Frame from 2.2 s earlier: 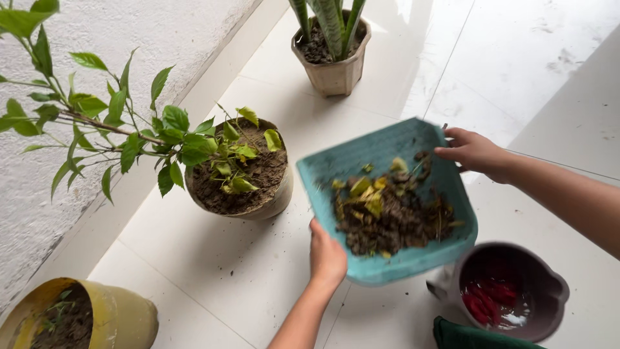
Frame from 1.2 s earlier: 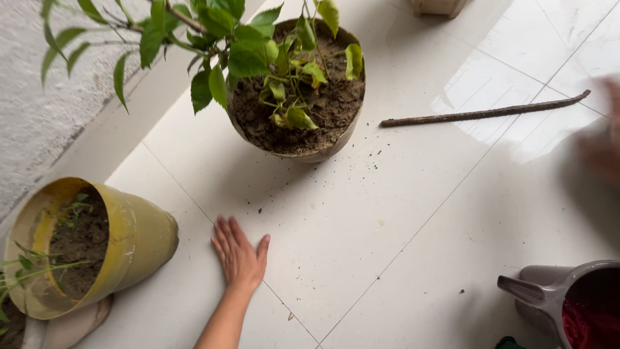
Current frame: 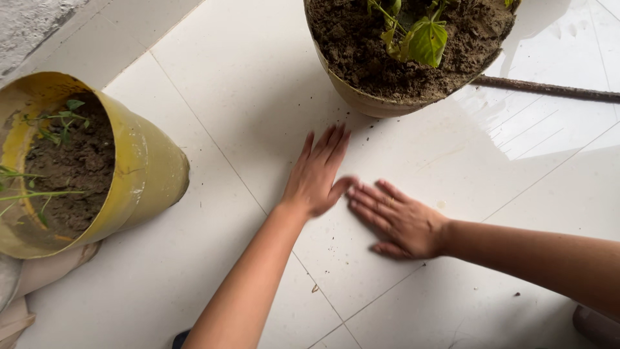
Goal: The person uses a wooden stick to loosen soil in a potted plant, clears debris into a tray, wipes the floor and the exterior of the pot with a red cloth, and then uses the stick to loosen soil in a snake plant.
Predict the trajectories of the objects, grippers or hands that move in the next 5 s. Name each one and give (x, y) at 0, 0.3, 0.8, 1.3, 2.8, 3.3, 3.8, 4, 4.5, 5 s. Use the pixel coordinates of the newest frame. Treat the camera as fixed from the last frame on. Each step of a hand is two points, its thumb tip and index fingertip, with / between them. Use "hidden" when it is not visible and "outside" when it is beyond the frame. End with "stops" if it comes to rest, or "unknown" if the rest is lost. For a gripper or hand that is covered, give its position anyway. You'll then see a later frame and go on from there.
gray-purple plastic jug: (597, 327) (597, 327) (597, 327) (597, 327) (597, 327) (597, 327) (597, 327) (597, 327) outside outside
left hand: (359, 175)/(346, 129) outside/(335, 299) (432, 252)/(432, 185) (324, 145)/(335, 94) (348, 101)/(347, 74) (362, 132)/(355, 118) (466, 236)/(460, 203) (522, 253)/(513, 217) outside outside
right hand: (370, 247)/(351, 200) (440, 246)/(415, 194) (531, 161)/(530, 167) (497, 258)/(546, 237) (225, 234)/(224, 196) (514, 203)/(547, 208) outside outside (599, 292)/(581, 255) (618, 179)/(601, 158)

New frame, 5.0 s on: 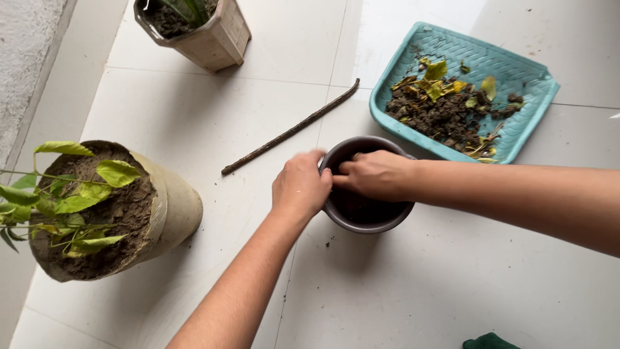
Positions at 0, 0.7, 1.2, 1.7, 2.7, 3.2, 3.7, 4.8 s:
red cloth: hidden hidden (365, 187) (373, 165) (357, 169) (376, 149) (369, 160) (362, 136)
left hand: (327, 168)/(323, 154) (356, 188)/(360, 187) (348, 181)/(368, 178) (345, 139)/(365, 141) (358, 143)/(366, 165) (361, 141)/(367, 141) (361, 136)/(358, 136) (383, 101)/(364, 145)
right hand: (356, 188)/(337, 182) (372, 173)/(372, 174) (377, 195)/(373, 189) (387, 167)/(372, 152) (369, 145)/(374, 156) (364, 137)/(383, 158) (377, 131)/(374, 120) (341, 184)/(340, 156)

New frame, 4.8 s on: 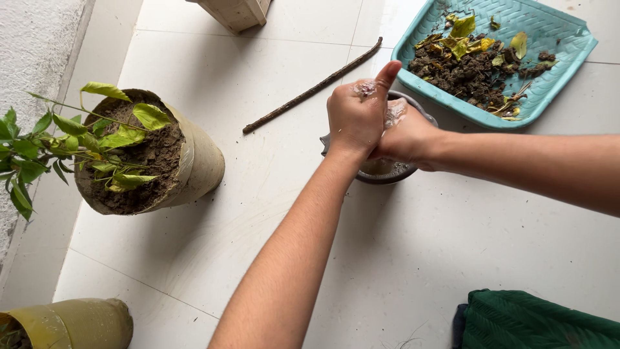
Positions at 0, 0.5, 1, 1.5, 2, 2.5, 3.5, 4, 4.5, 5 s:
red cloth: (378, 105) (375, 114) (373, 121) (365, 104) (261, 149) (228, 243) (229, 205) (218, 95) (229, 140) (271, 173)
round beige pot with leafy plant: (145, 153) (145, 153) (145, 153) (145, 153) (145, 153) (160, 185) (151, 181) (167, 183) (147, 204) (134, 178)
left hand: (397, 68)/(380, 116) (356, 57)/(366, 110) (345, 64)/(362, 98) (271, 105)/(270, 104) (173, 226)/(179, 216) (136, 208)/(115, 204) (143, 206)/(152, 212) (139, 220)/(148, 225) (115, 201)/(118, 190) (201, 222)/(195, 207)
right hand: (359, 157)/(357, 130) (360, 140)/(371, 130) (364, 145)/(382, 121) (358, 130)/(360, 71) (245, 168)/(276, 117) (216, 261)/(260, 222) (220, 222)/(246, 197) (225, 93)/(217, 92) (232, 143)/(231, 131) (280, 166)/(286, 151)

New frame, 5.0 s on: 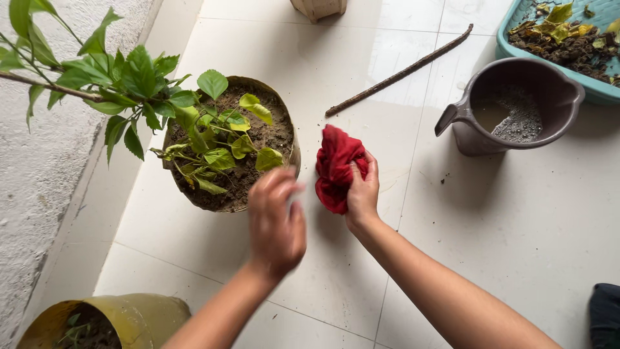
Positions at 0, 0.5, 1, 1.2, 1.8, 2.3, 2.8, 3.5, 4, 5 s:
red cloth: (339, 168) (306, 110) (313, 153) (321, 161) (324, 133) (312, 142) (310, 128) (287, 133) (294, 154) (295, 203)
round beige pot with leafy plant: (232, 145) (233, 146) (227, 178) (225, 171) (229, 146) (226, 144) (234, 145) (236, 151) (240, 158) (244, 158)
left hand: (296, 203)/(297, 184) (311, 126)/(282, 100) (298, 135)/(278, 109) (296, 128)/(294, 115) (284, 125)/(277, 92) (282, 123)/(277, 87) (295, 125)/(286, 91) (279, 185)/(290, 139) (278, 146)/(262, 121) (278, 149)/(265, 125)
right hand: (353, 160)/(357, 146) (309, 134)/(298, 125) (298, 168)/(302, 153) (310, 165)/(312, 152) (331, 124)/(344, 97) (309, 136)/(303, 107) (309, 122)/(303, 107) (293, 132)/(291, 119) (283, 177)/(287, 146) (282, 220)/(291, 196)

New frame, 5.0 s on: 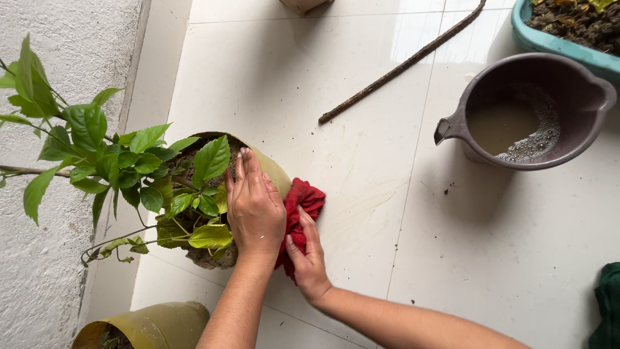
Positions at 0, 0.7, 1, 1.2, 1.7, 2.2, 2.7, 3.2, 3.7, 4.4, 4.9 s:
red cloth: (300, 218) (294, 163) (305, 199) (297, 227) (342, 228) (336, 268) (325, 251) (291, 187) (297, 218) (303, 153) (317, 187)
round beige pot with leafy plant: (225, 199) (222, 201) (222, 202) (218, 202) (204, 227) (204, 227) (204, 227) (215, 200) (223, 204) (213, 184) (220, 186)
left hand: (264, 177)/(246, 152) (265, 176)/(247, 152) (263, 173)/(243, 147) (257, 171)/(238, 146) (272, 203)/(283, 160) (306, 284)/(307, 261) (299, 259)/(300, 247) (154, 229)/(170, 216) (171, 231)/(184, 213) (191, 225)/(244, 204) (156, 255)/(208, 214)
right hand: (288, 239)/(296, 211) (302, 178)/(299, 160) (303, 220)/(304, 197) (294, 242)/(290, 223) (334, 201)/(312, 209) (333, 227)/(319, 239) (325, 258)/(328, 222) (294, 172)/(291, 155) (295, 221)/(313, 190) (303, 161)/(301, 127) (318, 193)/(316, 154)

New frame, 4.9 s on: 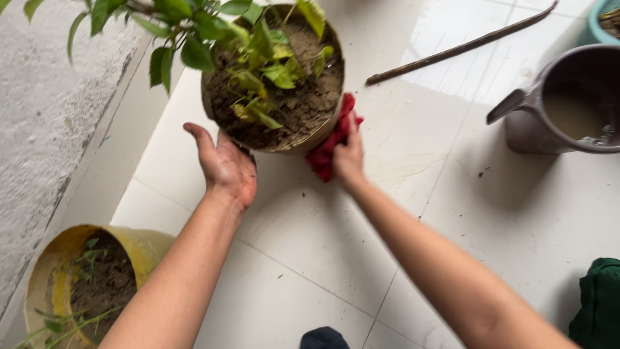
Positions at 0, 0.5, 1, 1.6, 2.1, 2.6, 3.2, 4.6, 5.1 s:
red cloth: (336, 138) (294, 174) (264, 200) (260, 159) (307, 178) (320, 168) (350, 94) (274, 221) (354, 167)
round beige pot with leafy plant: (273, 81) (282, 87) (284, 85) (284, 85) (284, 85) (284, 85) (275, 59) (233, 99) (233, 99)
left hand: (182, 126)/(228, 121) (188, 132)/(240, 122) (258, 188)/(255, 181) (242, 144)/(252, 146) (293, 165)/(313, 164) (246, 164)/(261, 161) (206, 117)/(248, 119) (192, 168)/(197, 153) (178, 167)/(185, 156)
right hand: (335, 144)/(347, 105) (296, 171)/(316, 153) (272, 195)/(271, 169) (354, 159)/(362, 135) (331, 172)/(331, 160) (327, 158)/(342, 138) (345, 67)/(358, 45) (276, 268)/(257, 250) (353, 191)/(332, 180)

